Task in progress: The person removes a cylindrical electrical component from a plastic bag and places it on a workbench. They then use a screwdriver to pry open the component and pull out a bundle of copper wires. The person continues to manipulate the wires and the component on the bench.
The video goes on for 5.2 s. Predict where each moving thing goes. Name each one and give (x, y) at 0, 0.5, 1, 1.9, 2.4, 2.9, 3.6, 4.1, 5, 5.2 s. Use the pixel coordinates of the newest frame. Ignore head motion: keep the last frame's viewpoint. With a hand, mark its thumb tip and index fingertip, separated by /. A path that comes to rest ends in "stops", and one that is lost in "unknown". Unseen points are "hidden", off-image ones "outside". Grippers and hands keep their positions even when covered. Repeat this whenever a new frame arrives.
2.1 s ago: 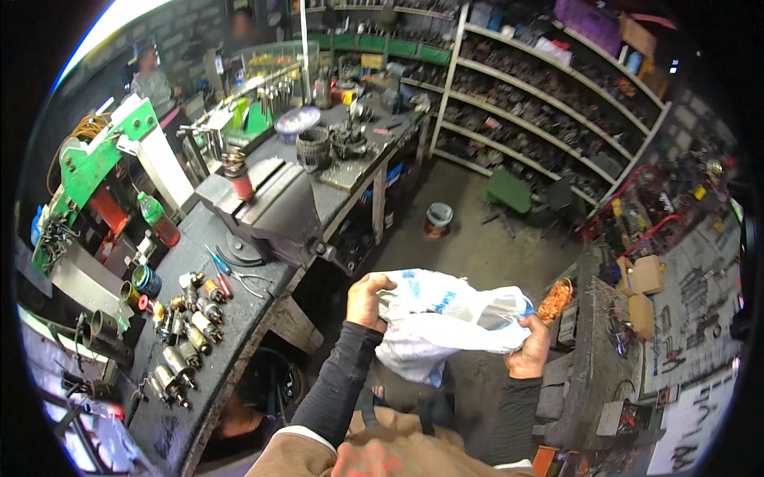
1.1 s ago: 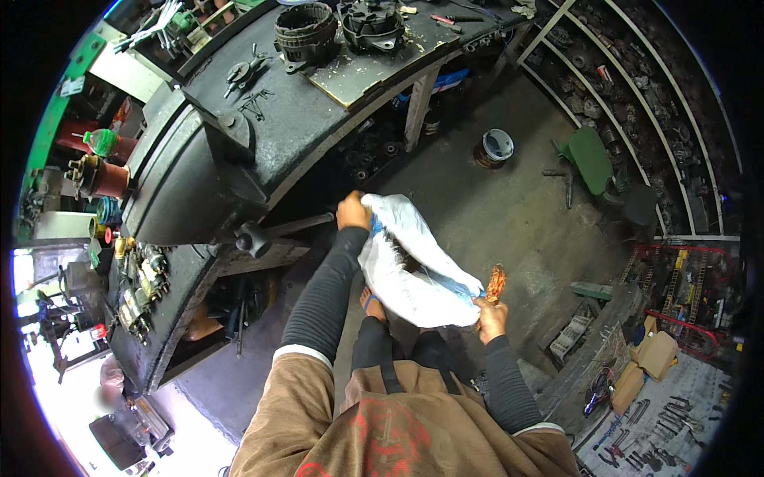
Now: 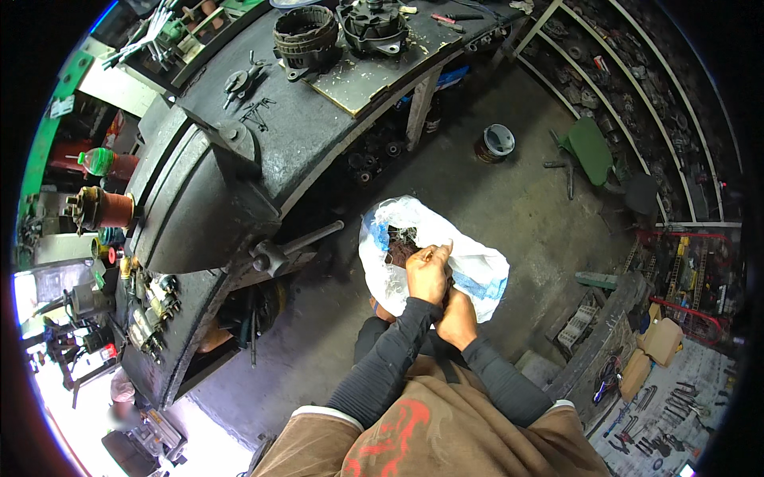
white woven sack with blue stripe: (432, 256) (434, 264) (419, 262) (426, 226) (438, 236) (444, 223) (473, 173) (485, 160) (492, 149) (493, 155)
left hand: (447, 244)/(444, 260) (394, 258)/(373, 234) (354, 256)/(358, 235) (361, 227)/(340, 195) (370, 217)/(343, 198) (385, 196)/(384, 200) (406, 179)/(404, 192) (485, 185)/(483, 180) (466, 133)/(432, 99) (462, 137)/(442, 117)
right hand: (432, 304)/(438, 299) (432, 286)/(436, 279) (479, 269)/(483, 243) (434, 245)/(427, 224) (504, 241)/(528, 210) (495, 227)/(502, 227) (536, 171)/(530, 168) (531, 147)/(533, 142) (503, 224)/(496, 207) (519, 215)/(510, 196)

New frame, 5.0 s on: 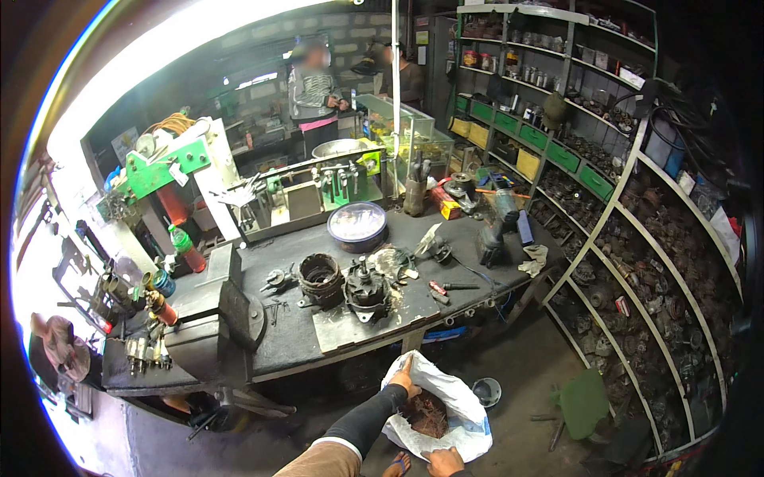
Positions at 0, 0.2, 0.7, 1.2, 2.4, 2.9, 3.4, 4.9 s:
white woven sack with blue stripe: (438, 409) (438, 413) (384, 417) stops
cylindrical solenoid coil: (161, 309) (161, 309) (161, 309) (164, 308) (115, 293) (120, 353) (124, 361) (120, 343)
red-handled screwdriver: hidden hidden (190, 338) (190, 338) (190, 338) (190, 338) (192, 340) (129, 365)
red insulating tape strip: (167, 315) (167, 315) (167, 315) (169, 316) (122, 300) (125, 359) (129, 367) (126, 350)
steel vise handle: (265, 408) (265, 408) (265, 408) (239, 387) hidden (171, 321) stops
left hand: (422, 390)/(408, 354) (419, 392)/(413, 370) (203, 364)/(198, 350) (186, 325)/(183, 303) (129, 309)/(146, 295) (130, 365)/(136, 355) (130, 369)/(139, 364) (139, 363)/(141, 348)
right hand: (424, 468)/(427, 454) (437, 467)/(439, 449) (369, 417)/(373, 404) (201, 388)/(202, 378) (138, 321)/(138, 305) (198, 378)/(203, 370) (200, 339)/(206, 333) (146, 391)/(141, 371)

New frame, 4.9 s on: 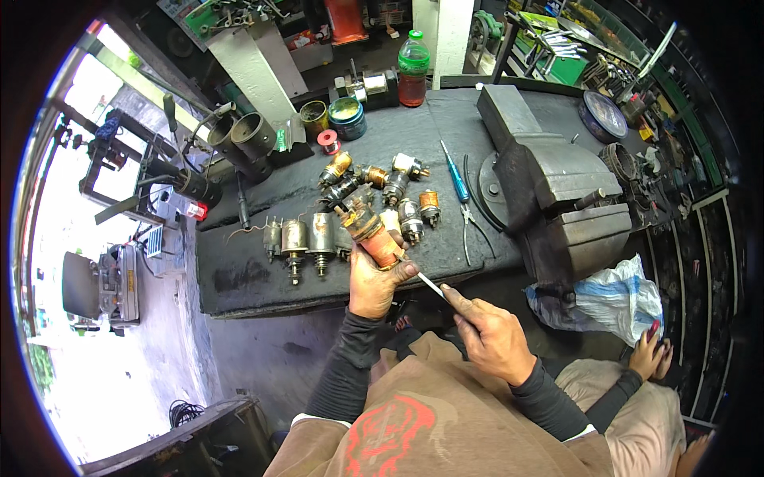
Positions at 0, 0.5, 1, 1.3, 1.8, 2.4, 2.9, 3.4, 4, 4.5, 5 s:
cylindrical solenoid coil: (372, 235) (380, 230) (375, 217) (380, 206) (378, 192) (419, 199) (384, 211) (415, 225) (444, 270) (434, 270) (438, 272)
red-handled screwdriver: (430, 284) (440, 278) (436, 260) (450, 247) (451, 248) (478, 240) (480, 216) (472, 194) stops
red insulating tape strip: (381, 247) (391, 244) (384, 226) (390, 217) (385, 204) (424, 205) (392, 219) (425, 242) (479, 269) (486, 300) hidden
left hand: (419, 267)/(386, 231) (424, 252)/(397, 229) (404, 228)/(398, 224) (407, 213)/(407, 212) (405, 202)/(393, 188) (435, 208)/(424, 190) (387, 212)/(394, 199) (417, 238)/(424, 221) (446, 246)/(452, 246) (423, 244)/(444, 246) (416, 234)/(446, 245)
right hand: (461, 321)/(446, 285) (465, 321)/(454, 281) (447, 307)/(444, 266) (453, 293)/(454, 255) (450, 288)/(453, 253) (483, 281)/(481, 254) (479, 233)/(487, 216) (431, 249)/(434, 229) (499, 268)/(504, 272) (498, 302)/(501, 292) (479, 248)/(489, 235)

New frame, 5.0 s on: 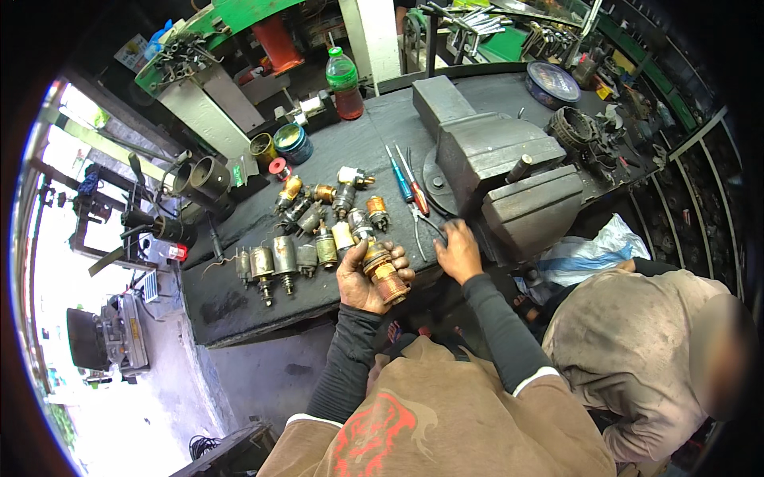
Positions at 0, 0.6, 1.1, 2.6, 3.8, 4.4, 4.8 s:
cylindrical solenoid coil: (383, 273) (360, 283) (356, 275) (351, 262) (359, 253) (373, 252) (397, 242)
metal pliers: (423, 225) (420, 222) (432, 227) (406, 263) (387, 264) (418, 274) (480, 258)
left hand: (356, 241)/(387, 246) (331, 251)/(366, 243) (328, 250)/(351, 247) (326, 238)/(343, 234) (340, 224)/(353, 216) (343, 228)/(373, 225) (388, 224)/(393, 212)
right hand: (436, 243)/(443, 228) (423, 242)/(433, 230) (426, 233)/(440, 236) (401, 279)/(414, 280) (404, 282)/(411, 279) (412, 286)/(419, 291) (471, 270)/(470, 287)

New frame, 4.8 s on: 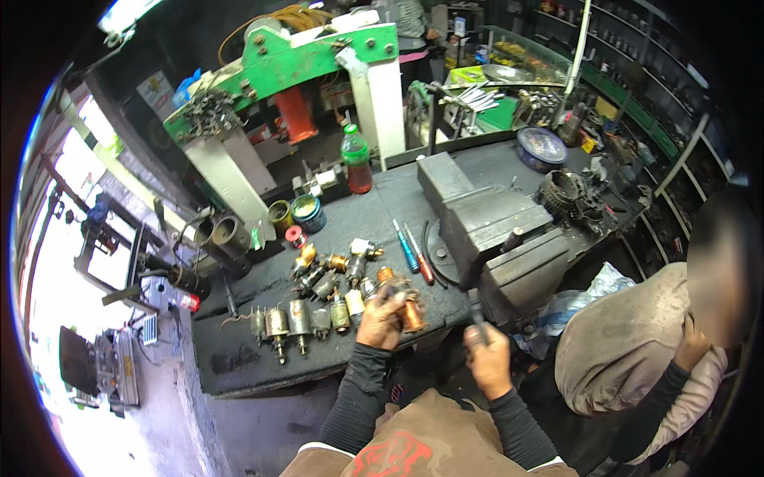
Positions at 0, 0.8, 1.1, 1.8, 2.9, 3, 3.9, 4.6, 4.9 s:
cylindrical solenoid coil: (405, 308) (401, 263) (298, 235) (517, 204) (514, 221) stops
metal pliers: (477, 317) hidden hidden (427, 290) stops
long copper wire strand: hidden hidden hidden (531, 243) (506, 347) (500, 373) (483, 396) (495, 407) (507, 388)
left hand: (396, 292)/(399, 281) (396, 251)/(392, 223) (307, 215)/(300, 206) (530, 218)/(532, 184) (502, 309)/(533, 287) (505, 316)/(527, 298) (482, 450)/(493, 446) (498, 404)/(491, 397) (455, 398)/(448, 385)
right hand: (470, 328)/(470, 342) (426, 310)/(427, 284) (382, 264)/(375, 230) (539, 255)/(530, 236) (512, 393)/(511, 392) (503, 426)/(503, 423) (506, 474)/(508, 465) outside outside

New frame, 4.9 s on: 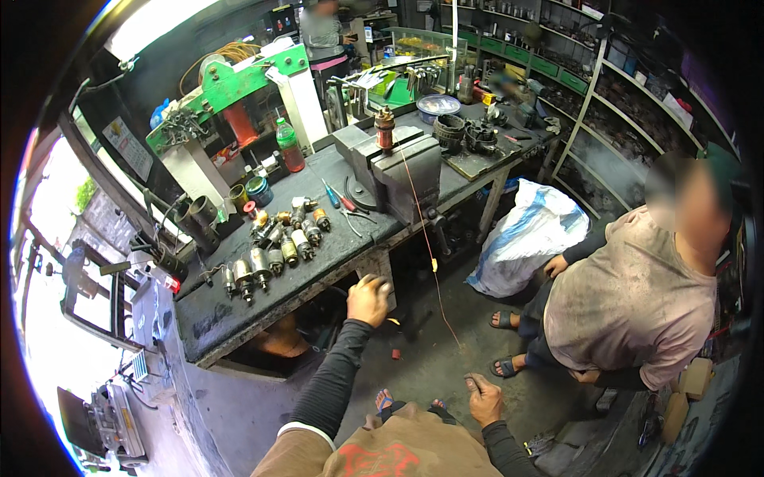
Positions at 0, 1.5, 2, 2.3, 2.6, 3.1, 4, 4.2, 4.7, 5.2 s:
long copper wire strand: (436, 274) (414, 231) (372, 300) (346, 304) (373, 286) (455, 276) (376, 316) (380, 306) (449, 289) (465, 297)
left hand: (387, 285)/(380, 279) (370, 213)/(369, 211) (322, 364)/(326, 368) (333, 407)/(339, 410) (285, 409)/(283, 412) (405, 227)/(423, 190) (358, 441)/(366, 437) (329, 460)/(332, 457) (378, 254)/(383, 215) (407, 275)/(406, 276)
right hand: (469, 381)/(470, 376) (490, 364)/(489, 367) (496, 190)/(492, 178) (380, 191)/(364, 183) (432, 234)/(435, 232) (549, 383)/(549, 382) (412, 200)/(396, 183) (409, 232)/(414, 229) (545, 393)/(544, 394) (604, 350)/(610, 346)

